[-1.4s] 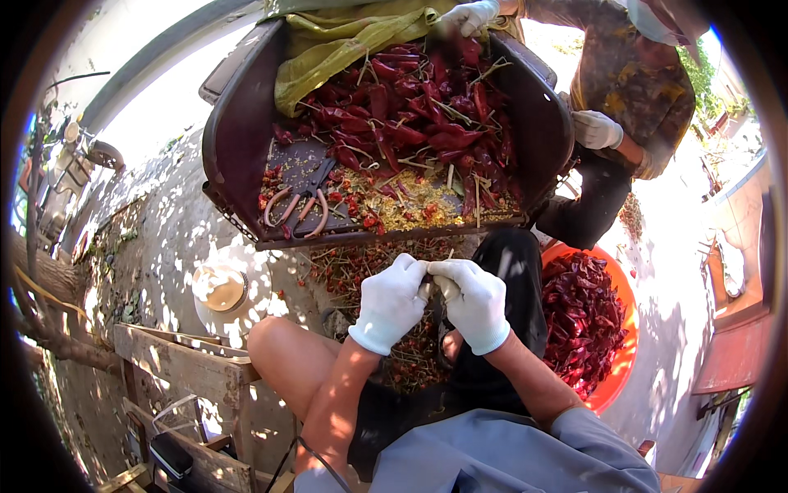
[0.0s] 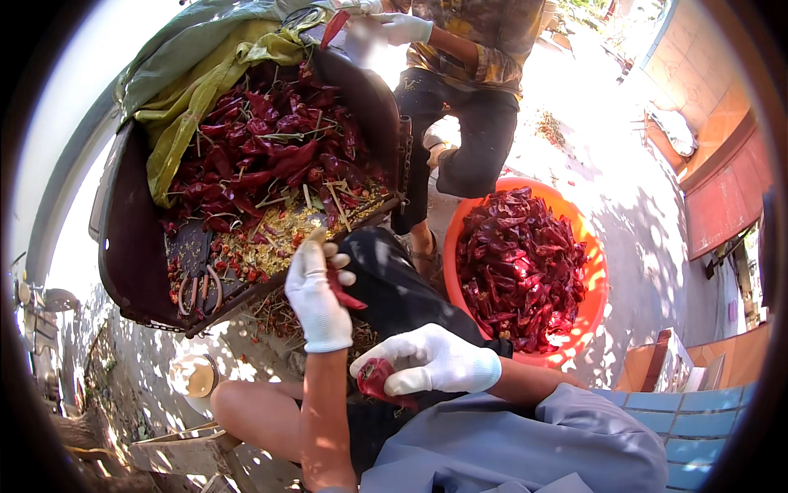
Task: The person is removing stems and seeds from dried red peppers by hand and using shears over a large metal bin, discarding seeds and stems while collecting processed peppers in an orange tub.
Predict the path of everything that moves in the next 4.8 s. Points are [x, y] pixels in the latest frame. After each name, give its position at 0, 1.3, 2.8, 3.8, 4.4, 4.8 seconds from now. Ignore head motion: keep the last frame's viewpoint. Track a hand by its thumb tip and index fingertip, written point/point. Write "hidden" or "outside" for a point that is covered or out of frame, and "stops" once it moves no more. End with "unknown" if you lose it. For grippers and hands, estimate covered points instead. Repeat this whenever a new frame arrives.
metal shears with loop handles: [201, 274] [212, 292] [253, 311] [266, 316] [268, 312] [269, 306]
bunch of dried red peppers: [376, 377] [239, 251] [255, 229] [269, 236] [275, 248] [277, 244]
left hand: [308, 244]/[322, 231] [232, 322]/[204, 305] [265, 314]/[259, 297] [275, 321]/[271, 306] [278, 320]/[274, 310] [274, 310]/[270, 297]
right hand: [385, 389]/[358, 367] [238, 249]/[235, 249] [259, 234]/[244, 220] [274, 238]/[256, 229] [280, 250]/[264, 244] [276, 245]/[264, 247]

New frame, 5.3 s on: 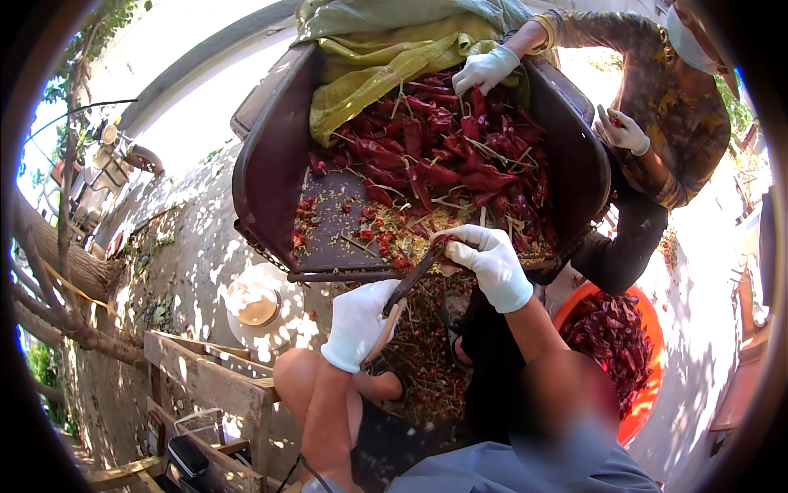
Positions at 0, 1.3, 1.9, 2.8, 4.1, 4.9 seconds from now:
metal shears with loop handles: [399, 296] [339, 235] [327, 230] stops
bunch of dried red peppers: [445, 246] [441, 240] [399, 240] [365, 247] [348, 265] [374, 289]
left hand: [401, 301]/[403, 286] [340, 237]/[329, 212] [402, 242]/[397, 230] [360, 232]/[361, 224] [346, 237]/[347, 217] [388, 243]/[385, 239]
right hand: [449, 245]/[438, 239] [444, 240]/[435, 234] [409, 250]/[403, 238] [423, 214]/[423, 203] [431, 235]/[421, 219] [416, 225]/[404, 213]

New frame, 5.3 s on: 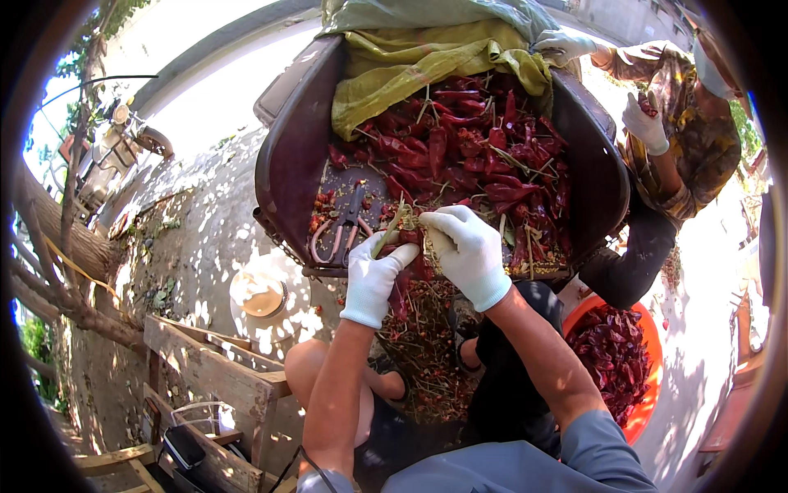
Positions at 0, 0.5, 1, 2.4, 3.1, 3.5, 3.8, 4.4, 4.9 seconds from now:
bunch of dried red peppers: [401, 283] [404, 259] [400, 285] [392, 255] [415, 270] [409, 252] [413, 265] [415, 262] [383, 260]
left hand: [414, 246]/[411, 232] [417, 258]/[408, 239] [422, 260]/[415, 233] [402, 248]/[395, 230] [437, 263]/[434, 247] [426, 250]/[415, 230] [433, 254]/[424, 232] [407, 262]/[412, 238] [392, 239]/[398, 232]
right hand: [433, 228]/[428, 215] [423, 241]/[423, 236] [428, 232]/[424, 228] [456, 198]/[433, 201] [431, 231]/[406, 230] [430, 240]/[430, 224] [430, 240]/[430, 229] [430, 230]/[428, 224] [475, 200]/[460, 200]

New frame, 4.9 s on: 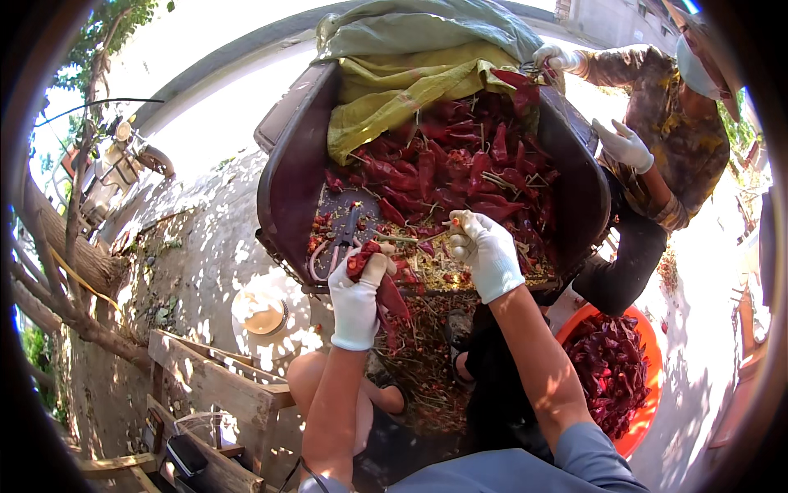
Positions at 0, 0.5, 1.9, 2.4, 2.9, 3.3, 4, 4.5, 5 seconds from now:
bunch of dried red peppers: [376, 276] [372, 288] [411, 291] [421, 287] [402, 294] [393, 290] [414, 286] [444, 303] [434, 306]
left hand: [383, 256]/[389, 250] [364, 248]/[376, 268] [429, 269]/[421, 253] [441, 285]/[435, 271] [409, 264]/[413, 265] [395, 259]/[402, 255] [440, 290]/[431, 256] [460, 310]/[459, 281] [456, 308]/[454, 286]
right hand: [461, 217]/[448, 218] [488, 219]/[485, 202] [433, 262]/[425, 235] [445, 245]/[434, 247] [465, 208]/[464, 191] [464, 207]/[463, 205] [441, 314]/[435, 308] [452, 323]/[453, 315] [466, 301]/[466, 282]

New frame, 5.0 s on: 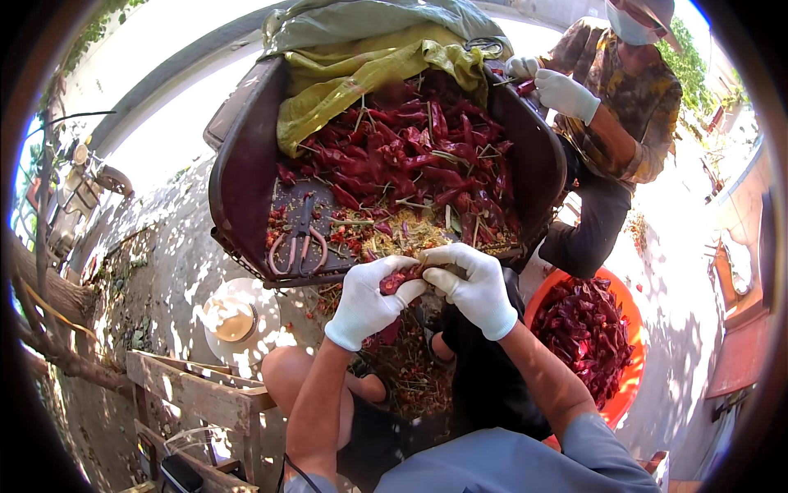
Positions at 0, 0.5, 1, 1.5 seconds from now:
bunch of dried red peppers: [396, 286] [398, 290] [428, 293] [568, 281]
left hand: [420, 285]/[415, 263] [422, 288]/[417, 268] [449, 284]/[445, 274] [581, 283]/[571, 255]
right hand: [428, 276]/[425, 257] [422, 264]/[422, 261] [476, 227]/[471, 226] [520, 364]/[514, 363]

